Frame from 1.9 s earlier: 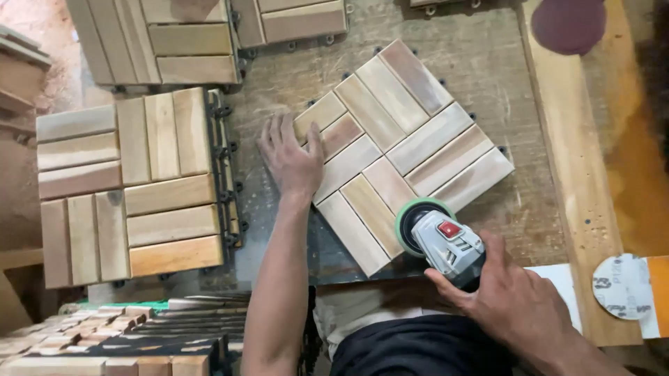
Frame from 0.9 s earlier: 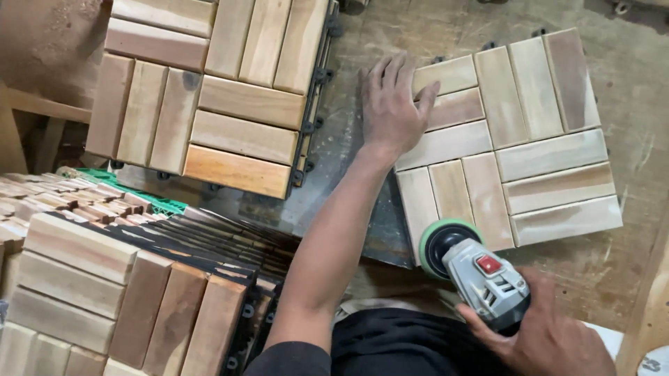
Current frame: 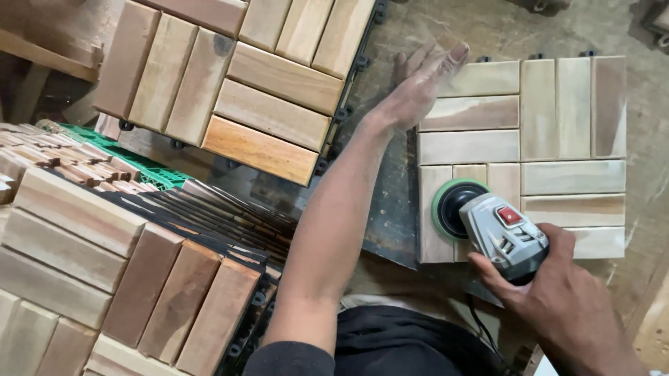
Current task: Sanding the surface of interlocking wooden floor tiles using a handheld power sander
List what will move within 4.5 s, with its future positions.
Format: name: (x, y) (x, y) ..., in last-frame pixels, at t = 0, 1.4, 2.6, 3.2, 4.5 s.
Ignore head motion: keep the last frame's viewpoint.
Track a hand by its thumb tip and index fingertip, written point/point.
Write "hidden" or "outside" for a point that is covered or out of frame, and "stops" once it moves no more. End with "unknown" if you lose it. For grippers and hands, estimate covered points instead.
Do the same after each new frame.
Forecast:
handheld power sander with green pad: (507, 241) outside (662, 156) (668, 53) outside
left hand: (459, 53)/(466, 55) (517, 123)/(495, 56) (518, 102)/(497, 67) (509, 92)/(500, 63) (514, 104)/(519, 64)
right hand: (479, 267)/(544, 235) outside (634, 146)/outside (634, 40)/outside outside

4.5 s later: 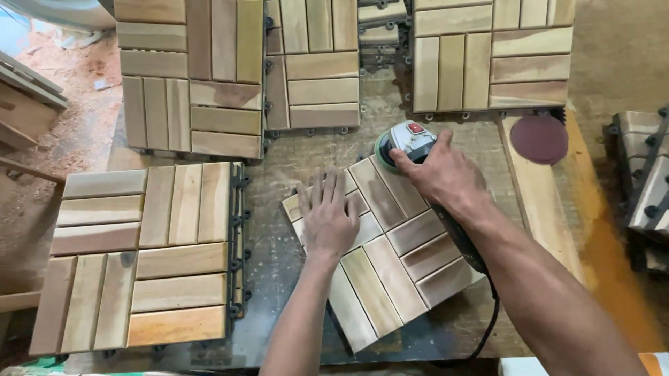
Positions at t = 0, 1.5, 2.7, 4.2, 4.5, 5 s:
handheld power sander with green pad: (417, 145) (495, 229) (484, 312) (442, 310) (502, 274) (474, 220)
left hand: (355, 198)/(343, 173) (355, 194)/(341, 169) (355, 195)/(340, 171) (364, 216)/(341, 172) stops
right hand: (391, 149)/(443, 141) (471, 242)/(515, 211) (462, 332)/(495, 290) (426, 340)/(457, 285) (476, 287)/(521, 258) (449, 230)/(494, 207)

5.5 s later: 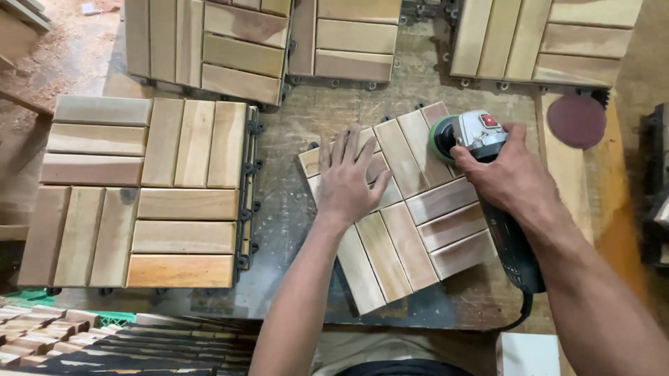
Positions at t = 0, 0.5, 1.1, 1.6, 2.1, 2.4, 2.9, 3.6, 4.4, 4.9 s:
handheld power sander with green pad: (484, 139) (445, 106) (377, 125) (322, 143) (337, 177) (379, 165) (481, 137) (526, 166) (398, 139) (425, 188)
square slatted wooden floor tile: (405, 201) (405, 201) (405, 201) (405, 201) (405, 201) (405, 201) (405, 199) (431, 196) stops
left hand: (391, 174)/(375, 139) (380, 167)/(380, 156) (401, 265)/(377, 223) (385, 301)/(375, 271) (375, 306)/(367, 283) (370, 276)/(337, 241) (365, 185)/(320, 154) (399, 161)/(372, 120) (382, 241)/(356, 206) (372, 266)/(355, 234)
right hand: (456, 145)/(505, 132) (416, 118)/(466, 98) (350, 139)/(397, 110) (301, 164)/(346, 128) (318, 199)/(354, 162) (358, 183)/(398, 149) (453, 149)/(500, 124) (501, 172)/(543, 150) (375, 156)/(415, 126) (405, 206)/(441, 173)

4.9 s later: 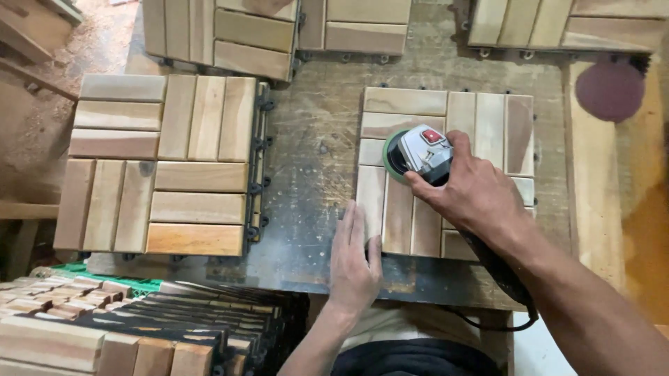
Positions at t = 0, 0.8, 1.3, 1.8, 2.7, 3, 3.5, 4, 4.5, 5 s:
handheld power sander with green pad: (430, 157) (580, 210) (479, 197) (391, 192) (585, 249) (554, 269) (444, 259) (405, 274) (574, 254) (474, 243)
left hand: (376, 237)/(360, 206) (397, 181)/(378, 141) (380, 198)/(361, 163) (335, 218)/(312, 181) (417, 156)/(402, 112) (416, 154)/(401, 109) (415, 154)/(400, 109) (406, 151)/(397, 108) (412, 152)/(400, 109) (415, 151)/(402, 109)
right hand: (408, 175)/(448, 142) (554, 212)/(605, 197) (453, 205)/(499, 179) (368, 210)/(410, 175) (551, 248)/(611, 242) (521, 274)/(581, 259) (418, 281)/(467, 241) (385, 301)/(423, 247) (541, 259)/(600, 248) (450, 259)/(499, 229)

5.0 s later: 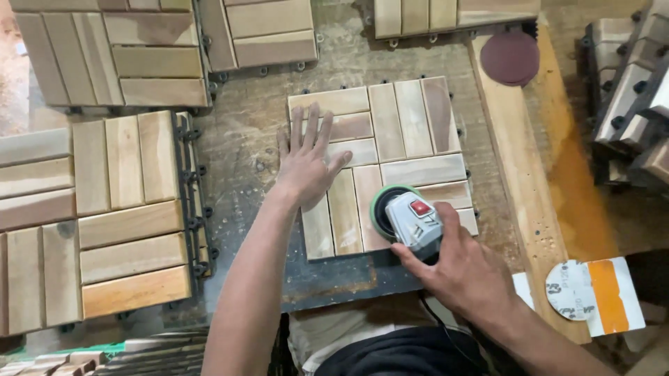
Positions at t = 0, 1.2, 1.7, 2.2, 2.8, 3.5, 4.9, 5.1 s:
handheld power sander with green pad: (418, 228) (464, 70) (468, 68) (466, 125) (441, 104) (406, 95) (403, 81) (416, 115)
left hand: (348, 150)/(328, 112) (358, 148)/(328, 114) (360, 149)/(329, 113) (360, 149)/(329, 113) (359, 147)/(328, 112) (354, 140)/(327, 113) (340, 137)/(328, 113) (341, 138)/(328, 114)
right hand: (398, 248)/(439, 208) (435, 77)/(489, 61) (441, 65)/(489, 60) (442, 131)/(482, 116) (419, 111)/(460, 94) (384, 102)/(427, 83) (380, 101)/(424, 67) (391, 134)/(435, 98)

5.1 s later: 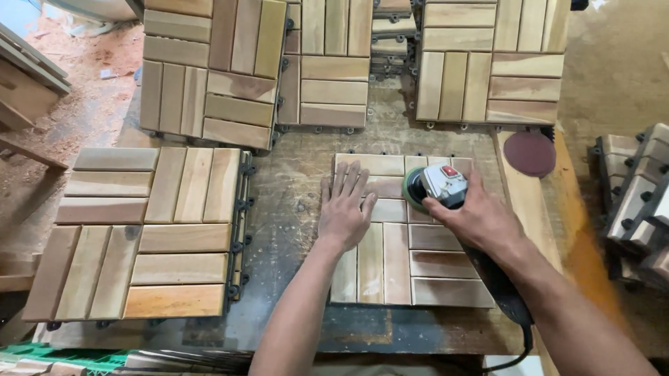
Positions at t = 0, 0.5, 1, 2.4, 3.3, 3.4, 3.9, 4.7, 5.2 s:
handheld power sander with green pad: (447, 188) (469, 222) (462, 142) (483, 143) (475, 239) (459, 237) (478, 231) (463, 231) (454, 253)
right hand: (425, 201)/(463, 177) (449, 237)/(485, 210) (439, 152)/(482, 143) (458, 152)/(503, 141) (454, 254)/(489, 225) (440, 253)/(480, 225) (457, 244)/(498, 223) (441, 243)/(484, 217) (433, 268)/(471, 238)

